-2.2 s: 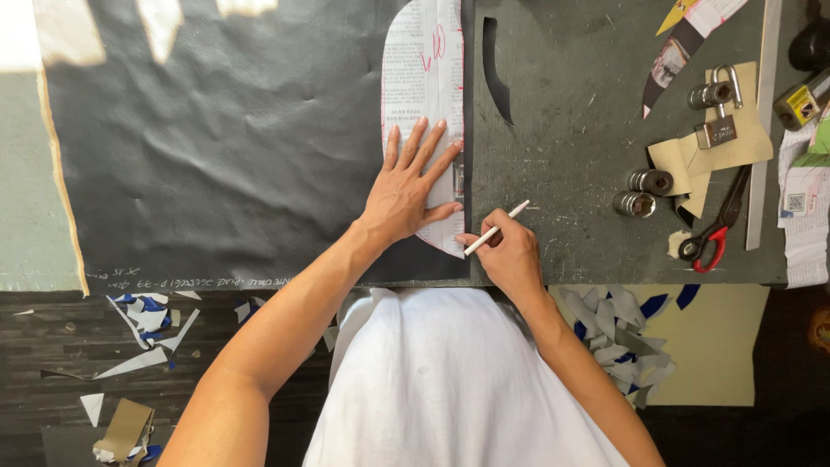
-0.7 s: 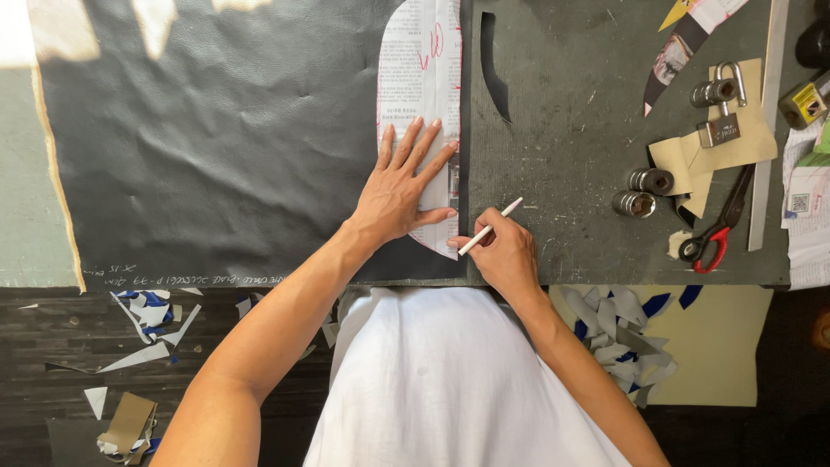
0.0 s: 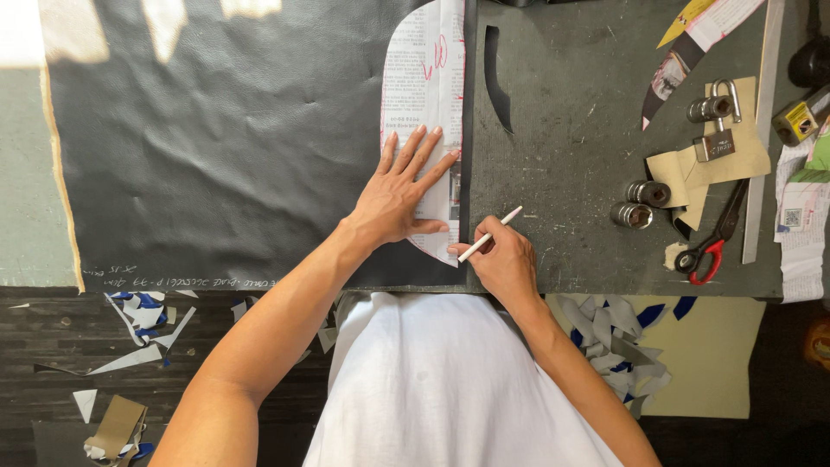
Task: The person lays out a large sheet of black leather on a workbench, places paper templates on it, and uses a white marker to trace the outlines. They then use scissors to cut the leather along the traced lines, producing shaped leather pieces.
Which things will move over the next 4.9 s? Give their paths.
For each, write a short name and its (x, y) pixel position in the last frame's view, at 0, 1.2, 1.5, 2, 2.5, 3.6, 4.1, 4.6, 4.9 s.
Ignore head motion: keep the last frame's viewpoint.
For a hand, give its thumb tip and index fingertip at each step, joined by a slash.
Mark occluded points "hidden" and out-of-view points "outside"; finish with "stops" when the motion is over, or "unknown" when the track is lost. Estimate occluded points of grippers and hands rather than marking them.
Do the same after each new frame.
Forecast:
white marker pen: (490, 233) (490, 233) (490, 234) (487, 234) (486, 235) (521, 236) (514, 238) (537, 246) (534, 246)
dark metal socket: (648, 193) (648, 193) (648, 193) (648, 193) (648, 193) (485, 220) (479, 224) (509, 233) (508, 233)
large chrome hex socket: (632, 215) (632, 215) (632, 215) (632, 215) (632, 215) hidden (501, 249) (526, 259) (526, 258)
left hand: (444, 235)/(456, 151) (431, 248)/(455, 151) (429, 249)/(456, 152) (428, 250)/(454, 153) (427, 250)/(454, 153) (437, 255)/(462, 155) (438, 258)/(461, 156) (431, 258)/(458, 156) (430, 259)/(457, 157)
right hand: (450, 249)/(482, 244) (448, 249)/(482, 246) (446, 250)/(483, 247) (445, 252)/(481, 248) (447, 251)/(480, 248) (491, 241)/(504, 210) (484, 246)/(494, 213) (507, 253)/(520, 222) (504, 252)/(517, 220)

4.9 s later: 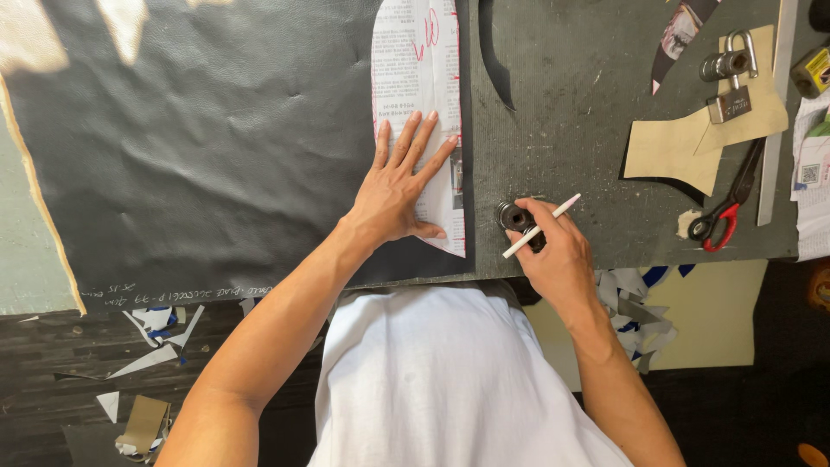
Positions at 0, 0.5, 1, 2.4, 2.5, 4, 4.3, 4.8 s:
white marker pen: (542, 226) (542, 225) (503, 231) (461, 24) (457, 2) (473, 125) (597, 147) (600, 143)
curved newspaper template: (418, 113) (416, 113) (414, 112) (414, 129) (414, 126) (416, 116) stops
dark metal socket: (515, 217) (514, 217) (472, 224) (456, 230) stops
large chrome hex socket: (534, 240) (533, 239) (497, 247) (446, 48) (443, 22) outside stops
left hand: (435, 245)/(455, 138) (434, 247)/(454, 139) (433, 249)/(453, 139) (414, 44)/(444, 2) (410, 45)/(442, 3) (384, 135)/(374, 87) (442, 354)/(466, 334) (628, 405)/(667, 403)
right hand: (511, 234)/(522, 200) (509, 235)/(521, 201) (474, 244)/(479, 212) (414, 78)/(429, 48) (415, 61)/(432, 22) (463, 153)/(454, 120) (584, 163)/(573, 155) (586, 154)/(582, 142)

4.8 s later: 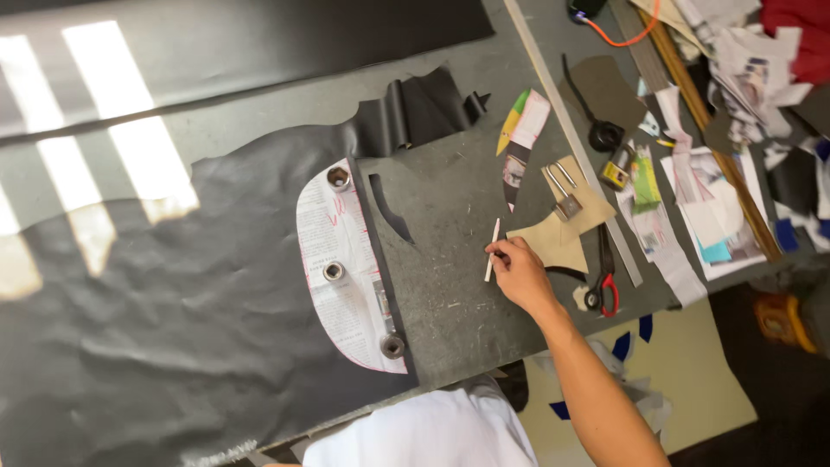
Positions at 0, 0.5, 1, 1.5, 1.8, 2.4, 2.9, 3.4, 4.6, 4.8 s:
curved black leather scrap: (386, 211) (386, 211) (386, 211) (432, 241) (430, 216) (434, 209) stops
smartphone in green case: (586, 6) (586, 6) (586, 6) (586, 6) (586, 6) outside outside outside outside outside
left hand: (532, 458)/(555, 444) (456, 136)/(436, 112) (448, 132)/(421, 109) (457, 228)/(429, 204) (406, 246)/(389, 226) (401, 254)/(388, 235) (401, 251)/(388, 234) (399, 255)/(386, 236) (407, 249)/(393, 231) (406, 249)/(393, 231)
right hand: (494, 258)/(488, 250) (566, 200)/(561, 191) (586, 134)/(580, 127) (618, 71)/(614, 65) outside outside outside outside outside outside

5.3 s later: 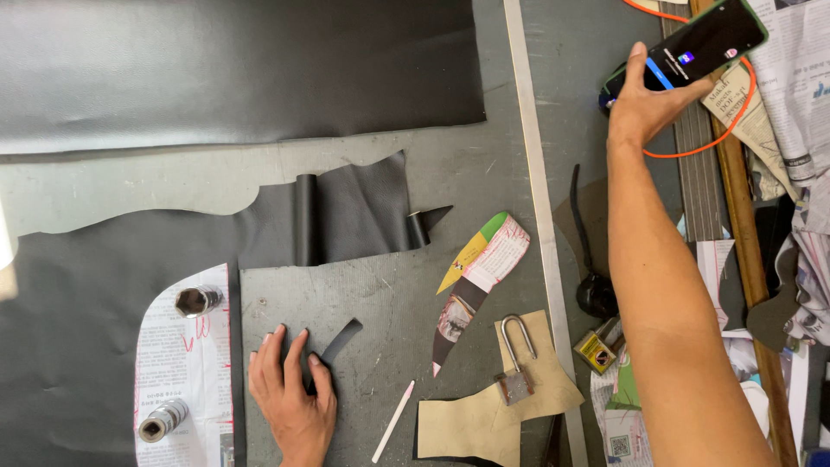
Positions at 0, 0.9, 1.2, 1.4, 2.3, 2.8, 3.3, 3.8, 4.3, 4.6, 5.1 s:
red and black scissors: (551, 446) (551, 446) (551, 446) (551, 446) (551, 446) (551, 446) (551, 446) (551, 446) (553, 459) (557, 442) (571, 451)
curved black leather scrap: (336, 344) (336, 344) (336, 344) (336, 344) (336, 344) (336, 344) (336, 344) (370, 372) (348, 383) stops
smartphone in green case: (683, 57) (666, 73) (665, 72) (663, 72) (652, 76) stops
left hand: (312, 359)/(301, 335) (307, 357)/(296, 334) (307, 356)/(295, 333) (306, 356)/(294, 334) (307, 354)/(295, 331) (309, 355)/(296, 330) (316, 342)/(302, 318) (383, 398)/(359, 368) outside outside outside
right hand: (642, 41)/(708, 51) (730, 57)/(765, 37) (726, 53)/(744, 31) (722, 50)/(741, 31) (696, 87)/(707, 65) (643, 121)/(667, 102) (533, 344)/(534, 326) (498, 424)/(495, 405) (517, 462)/(526, 438) (532, 460)/(549, 431) outside/(590, 432)

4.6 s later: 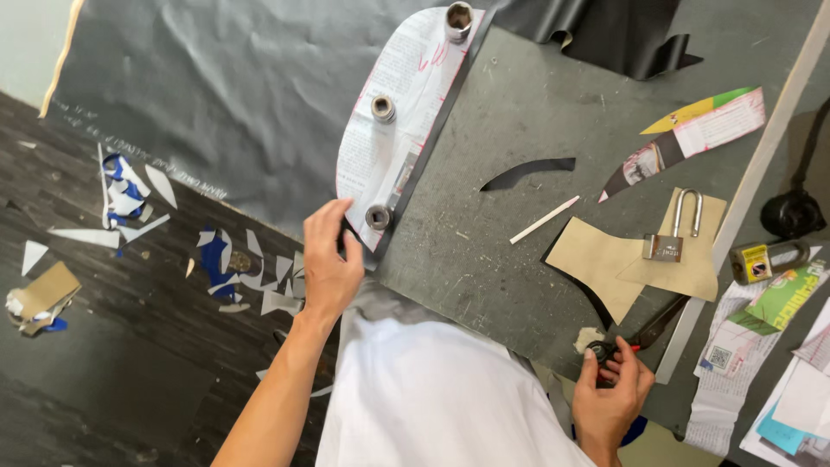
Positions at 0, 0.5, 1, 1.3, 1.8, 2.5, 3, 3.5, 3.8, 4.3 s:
red and black scissors: (632, 344) (628, 370) (553, 392) (451, 366) (450, 362) (456, 344) (456, 336) (456, 336) (453, 336) (445, 330)
large black leather sheet: (236, 78) (236, 78) (236, 78) (236, 78) (236, 78) (236, 78) (236, 78) (236, 78) (236, 78) (292, 135)
left hand: (350, 233)/(346, 200) (376, 249)/(379, 210) (350, 246)/(350, 214) (341, 249)/(333, 233) (341, 251)/(333, 243) (364, 264)/(342, 242) stops
right hand: (590, 355)/(622, 339) (608, 385)/(649, 366) (501, 402)/(535, 378) (427, 415)/(438, 390) (436, 410)/(451, 390) (449, 397)/(463, 368) (449, 389)/(462, 360) (446, 386)/(461, 362) (442, 387)/(458, 362) (432, 378)/(450, 357)

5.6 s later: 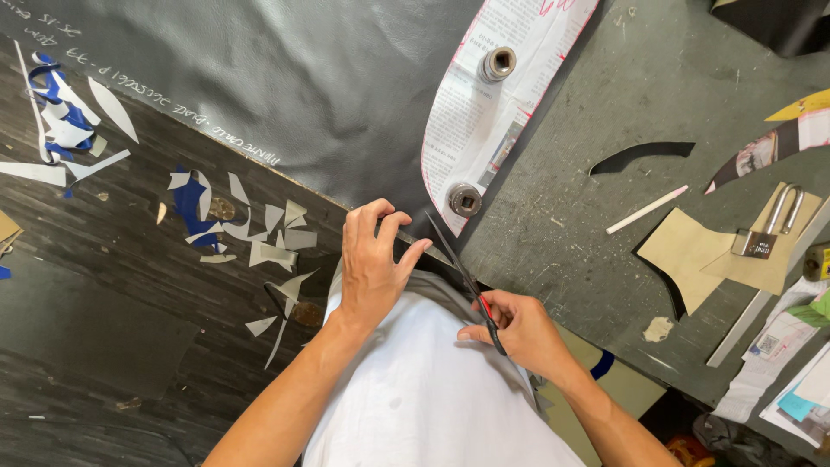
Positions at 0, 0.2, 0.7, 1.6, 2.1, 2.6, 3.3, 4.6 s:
red and black scissors: (473, 287) (472, 287) (462, 284) (431, 283) (414, 282) (406, 281) (392, 258) (384, 211)
large black leather sheet: (311, 54) (309, 55) (305, 52) outside outside outside outside outside
left hand: (426, 244)/(406, 221) (426, 245)/(407, 221) (425, 247)/(407, 222) (371, 232)/(388, 208) (362, 213)/(373, 198) (360, 212)/(368, 207) (355, 209)/(359, 212) (338, 216)/(347, 225)
right hand: (460, 337)/(479, 322) (457, 336)/(474, 319) (443, 332)/(461, 313) (401, 328)/(423, 314) (379, 327)/(402, 315) (367, 320)/(393, 311) (348, 289)/(372, 286) (335, 232)/(351, 229)

